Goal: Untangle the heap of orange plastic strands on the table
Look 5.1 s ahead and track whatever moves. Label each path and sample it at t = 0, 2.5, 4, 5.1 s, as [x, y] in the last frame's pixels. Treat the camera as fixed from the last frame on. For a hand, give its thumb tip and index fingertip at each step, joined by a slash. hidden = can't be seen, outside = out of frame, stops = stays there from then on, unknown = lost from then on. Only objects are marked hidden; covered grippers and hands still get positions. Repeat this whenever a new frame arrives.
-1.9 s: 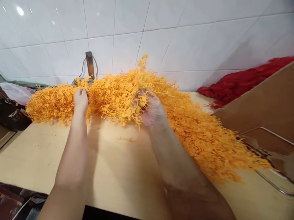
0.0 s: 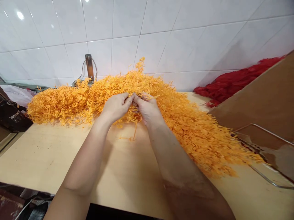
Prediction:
tangled clump of orange plastic strands: [135, 107] [142, 98] [155, 96] [167, 96]
left hand: [135, 97]/[128, 106] [155, 100]/[146, 93] [92, 88]/[95, 92] [125, 93]/[125, 99]
right hand: [129, 93]/[135, 99] [139, 87]/[143, 96] [156, 82]/[160, 88] [167, 78]/[173, 89]

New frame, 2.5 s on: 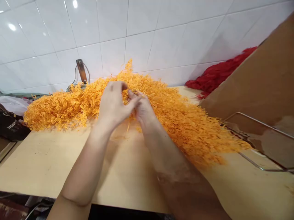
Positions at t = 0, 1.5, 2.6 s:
tangled clump of orange plastic strands: [130, 99] [140, 96] [151, 95]
left hand: [140, 100]/[132, 94] [83, 93]/[87, 96] [113, 96]/[114, 101]
right hand: [126, 89]/[131, 96] [139, 83]/[144, 88] [150, 78]/[155, 88]

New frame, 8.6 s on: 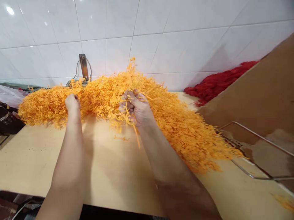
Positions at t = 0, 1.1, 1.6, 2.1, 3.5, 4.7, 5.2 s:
tangled clump of orange plastic strands: [127, 110] [136, 103] [132, 99] [131, 98] [136, 109] [145, 115] [139, 105]
left hand: [82, 88]/[81, 95] [129, 103]/[124, 105] [121, 103]/[126, 104] [124, 99]/[129, 93] [125, 90]/[124, 87] [112, 80]/[123, 77] [147, 78]/[142, 88]

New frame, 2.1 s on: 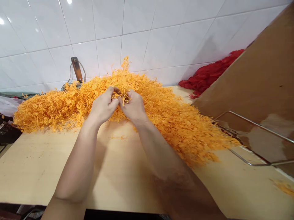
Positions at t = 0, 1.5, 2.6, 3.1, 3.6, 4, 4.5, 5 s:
tangled clump of orange plastic strands: [122, 98] [127, 108] [134, 113] [130, 104] [137, 113] [131, 106] [139, 102] [136, 101]
small orange plastic sprig: hidden hidden hidden hidden hidden hidden [146, 105] [139, 106]
left hand: [115, 99]/[119, 93] [115, 90]/[114, 88] [101, 82]/[112, 78] [133, 78]/[130, 87] [151, 83]/[156, 84] [129, 102]/[119, 110] [112, 82]/[105, 97] [130, 94]/[122, 102]
right hand: [117, 98]/[121, 99] [120, 93]/[125, 96] [129, 86]/[128, 100] [130, 83]/[125, 95] [132, 82]/[124, 92] [132, 78]/[127, 93] [145, 71]/[138, 87] [141, 73]/[135, 87]

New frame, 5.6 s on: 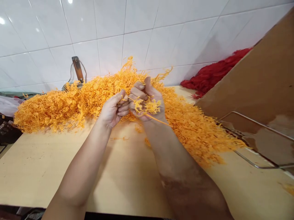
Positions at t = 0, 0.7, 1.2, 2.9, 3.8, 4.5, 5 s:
tangled clump of orange plastic strands: [145, 106] [126, 104] [141, 98] [128, 107] [136, 100] [132, 98] [135, 103]
small orange plastic sprig: [153, 107] [216, 96] hidden hidden hidden hidden hidden
left hand: [124, 86]/[119, 101] [198, 99]/[193, 93] [149, 81]/[149, 84] [99, 90]/[99, 98] [121, 95]/[117, 101] [122, 97]/[116, 104] [111, 79]/[109, 94]
right hand: [144, 76]/[144, 90] [129, 82]/[122, 97] [148, 73]/[137, 88] [130, 71]/[133, 94] [132, 77]/[137, 86] [118, 98]/[127, 101] [142, 73]/[137, 90]

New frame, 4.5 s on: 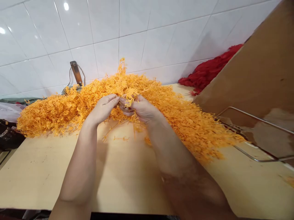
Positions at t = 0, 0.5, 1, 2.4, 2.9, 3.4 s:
tangled clump of orange plastic strands: [130, 100] [133, 105] [132, 99] [114, 113] [117, 110] [122, 107]
left hand: [119, 99]/[114, 106] [108, 83]/[107, 97] [132, 104]/[124, 109] [204, 100]/[205, 93] [119, 110]/[115, 105] [112, 99]/[113, 102]
right hand: [115, 101]/[125, 103] [137, 76]/[134, 92] [130, 80]/[133, 88] [109, 128]/[108, 106] [116, 119]/[114, 111] [121, 108]/[125, 99]

